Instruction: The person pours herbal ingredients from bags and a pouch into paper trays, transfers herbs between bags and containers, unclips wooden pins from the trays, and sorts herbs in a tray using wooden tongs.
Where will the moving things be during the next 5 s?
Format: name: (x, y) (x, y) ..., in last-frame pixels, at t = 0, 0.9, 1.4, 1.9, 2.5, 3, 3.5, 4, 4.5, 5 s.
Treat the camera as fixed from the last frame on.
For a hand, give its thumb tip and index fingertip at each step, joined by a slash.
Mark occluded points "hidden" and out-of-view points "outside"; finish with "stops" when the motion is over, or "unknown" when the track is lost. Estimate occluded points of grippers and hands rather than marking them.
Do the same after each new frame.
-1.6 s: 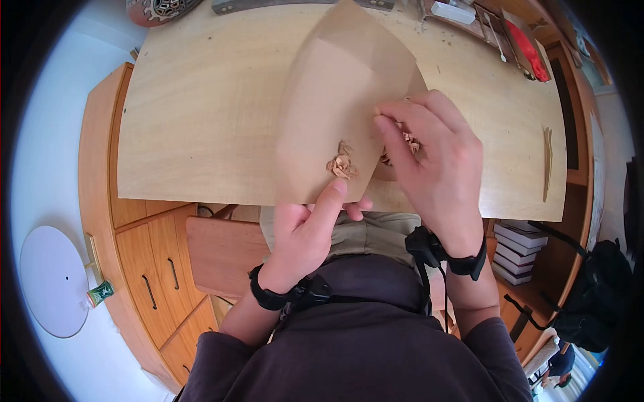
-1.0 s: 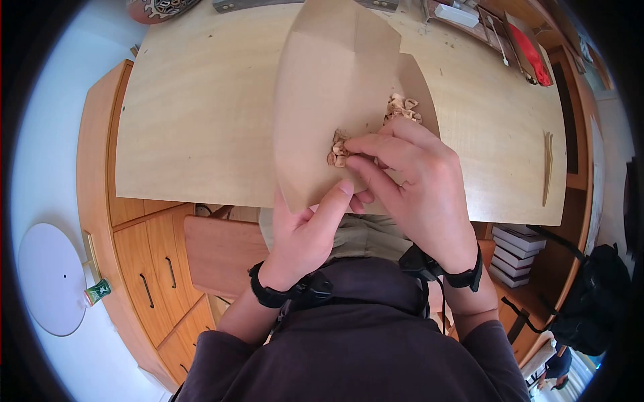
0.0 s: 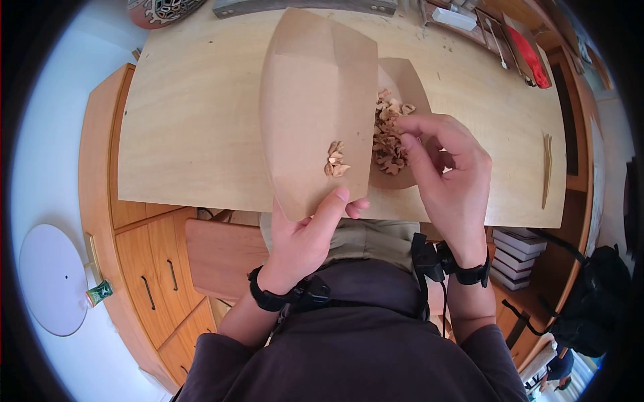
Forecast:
brown paper tray: (320, 111) (344, 109) (334, 111) (343, 110) (339, 110) (338, 116) (339, 112) (337, 115) (351, 117) (347, 119)
small bunch of tan herb chips: (335, 161) (347, 163) (340, 164) (344, 172) (339, 174) (345, 169) (345, 169) (344, 170) (349, 178) (349, 175)
left hand: (339, 189)/(344, 170) (350, 193)/(343, 160) (344, 194)/(344, 170) (348, 200)/(348, 172) (345, 198)/(345, 173) (344, 198)/(339, 163) (346, 195)/(345, 163) stops
right hand: (405, 144)/(403, 123) (367, 156)/(372, 147) (401, 147)/(405, 135) (362, 158)/(361, 146) (358, 184)/(355, 161) (375, 167)/(378, 157) (366, 179)/(368, 166) (394, 167)/(394, 150) (370, 177)/(369, 168) (397, 172)/(399, 159)

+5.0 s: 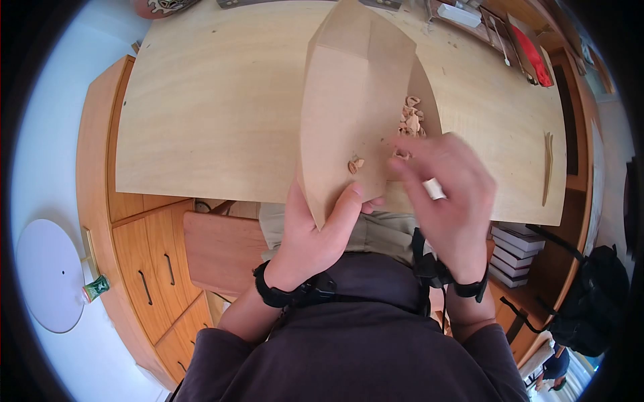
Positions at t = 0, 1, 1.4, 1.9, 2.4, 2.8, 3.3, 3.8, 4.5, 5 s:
brown paper tray: (354, 109) (357, 107) (359, 108) (336, 107) (303, 109) (291, 106) (296, 104) (300, 105) (316, 98) (315, 100)
left hand: (356, 187)/(352, 157) (354, 189)/(347, 153) (355, 191)/(347, 145) (344, 185)/(344, 157) (313, 168)/(311, 149) (293, 154)/(294, 127) (258, 140)/(286, 118) (289, 151)/(288, 119) (263, 140)/(305, 122) (266, 151)/(294, 124)
right hand: (404, 162)/(406, 149) (367, 177)/(367, 166) (369, 180)/(370, 170) (393, 171)/(397, 161) (425, 203)/(427, 173) outside (489, 217)/(486, 199) (464, 159)/(455, 154) (462, 161)/(453, 161) (447, 168)/(448, 181)

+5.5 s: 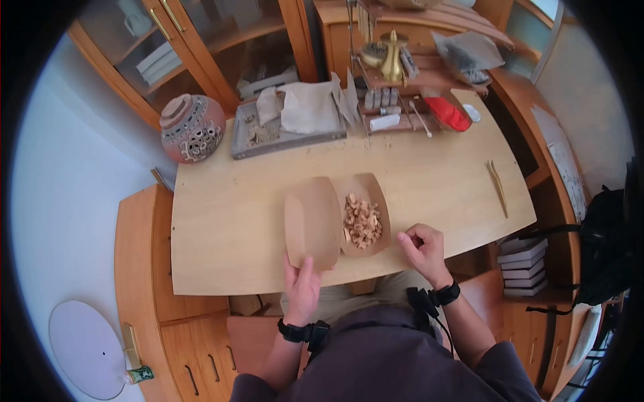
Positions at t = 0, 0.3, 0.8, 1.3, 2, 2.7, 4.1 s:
brown paper tray: (312, 222) (321, 217) (319, 205) (321, 201) (325, 201) (329, 200) (336, 207)
paper tray of tan herb chips: (361, 215) (361, 215) (373, 208) (388, 193) (384, 195) (381, 189) (417, 171)
left hand: (306, 256)/(299, 237) (303, 255)/(299, 237) (294, 238)/(288, 228) (302, 241)/(290, 227) unknown
right hand: (398, 234)/(408, 242) (391, 238)/(405, 244) (402, 220)/(411, 232) (416, 209)/(421, 224) (411, 210)/(408, 206) (413, 206)/(410, 201) (464, 184)/(451, 181)

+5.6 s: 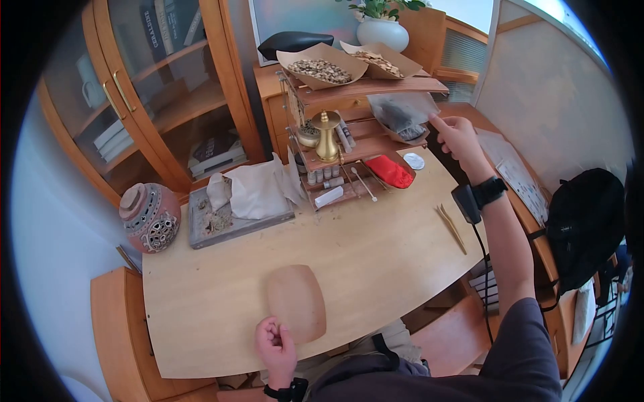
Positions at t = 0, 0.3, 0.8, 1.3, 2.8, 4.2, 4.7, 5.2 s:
translucent herb bag: (404, 112) (409, 115) (450, 150) (330, 296) (303, 297) (314, 266) (333, 265) (333, 265)
bunch of dark herb sticks: hidden hidden (447, 162) (345, 306) (304, 301) (294, 298) stops
left hand: (283, 327)/(275, 319) (282, 326)/(280, 324) (274, 327)/(268, 318) (286, 322)/(289, 306) (289, 327)/(271, 311) (294, 327)/(276, 314) (293, 328)/(279, 314) (302, 310)/(299, 298)
right hand: (431, 115)/(436, 133) (423, 107)/(419, 117) (486, 158)/(473, 153) (363, 254)/(348, 264) (302, 303)/(302, 251) (317, 270)/(308, 242) (360, 250)/(363, 234) (324, 319)/(335, 320)

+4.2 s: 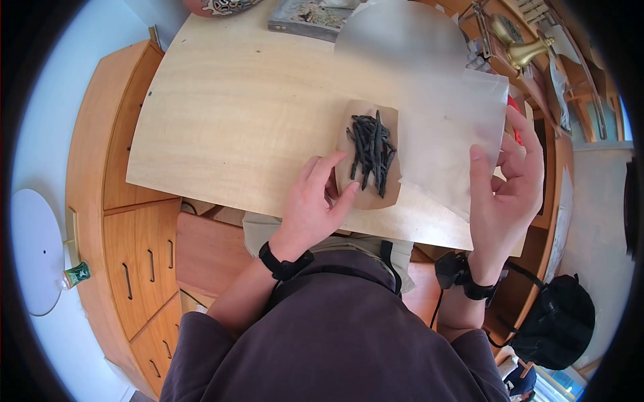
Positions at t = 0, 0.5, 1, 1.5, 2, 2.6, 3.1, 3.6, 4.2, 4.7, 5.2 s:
translucent herb bag: (453, 139) (430, 146) stops
bunch of dark herb sticks: (370, 151) (370, 151) (375, 150) (365, 159) (367, 162) (368, 166) (362, 164) (367, 168) (365, 165) (365, 165) (362, 160)
left hand: (354, 185)/(344, 155) (354, 187)/(348, 158) (379, 171)/(386, 156) (363, 171)/(372, 157) (366, 191)/(379, 189) (365, 166)/(382, 150) (350, 163)/(365, 159) (364, 166)/(386, 153) (369, 179)/(388, 169) (379, 191)/(390, 161) (335, 158)/(332, 128)
right hand: (480, 149)/(500, 115) (480, 161)/(493, 150) (390, 198)/(396, 207) (396, 197)/(398, 209) stops

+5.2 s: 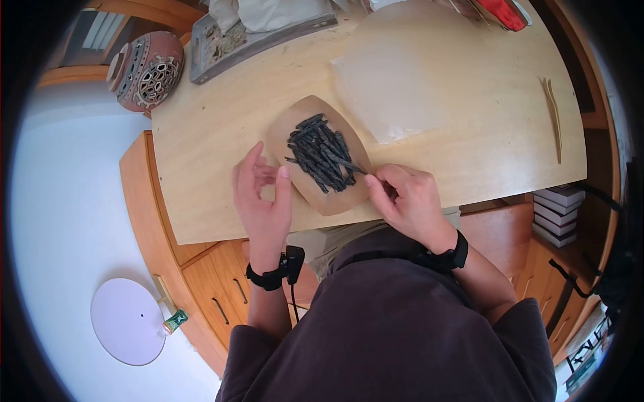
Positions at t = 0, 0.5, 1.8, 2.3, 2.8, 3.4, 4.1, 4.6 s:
left hand: (284, 170)/(267, 146) (283, 183)/(271, 158) (293, 187)/(286, 171) (250, 89)/(211, 41) unknown

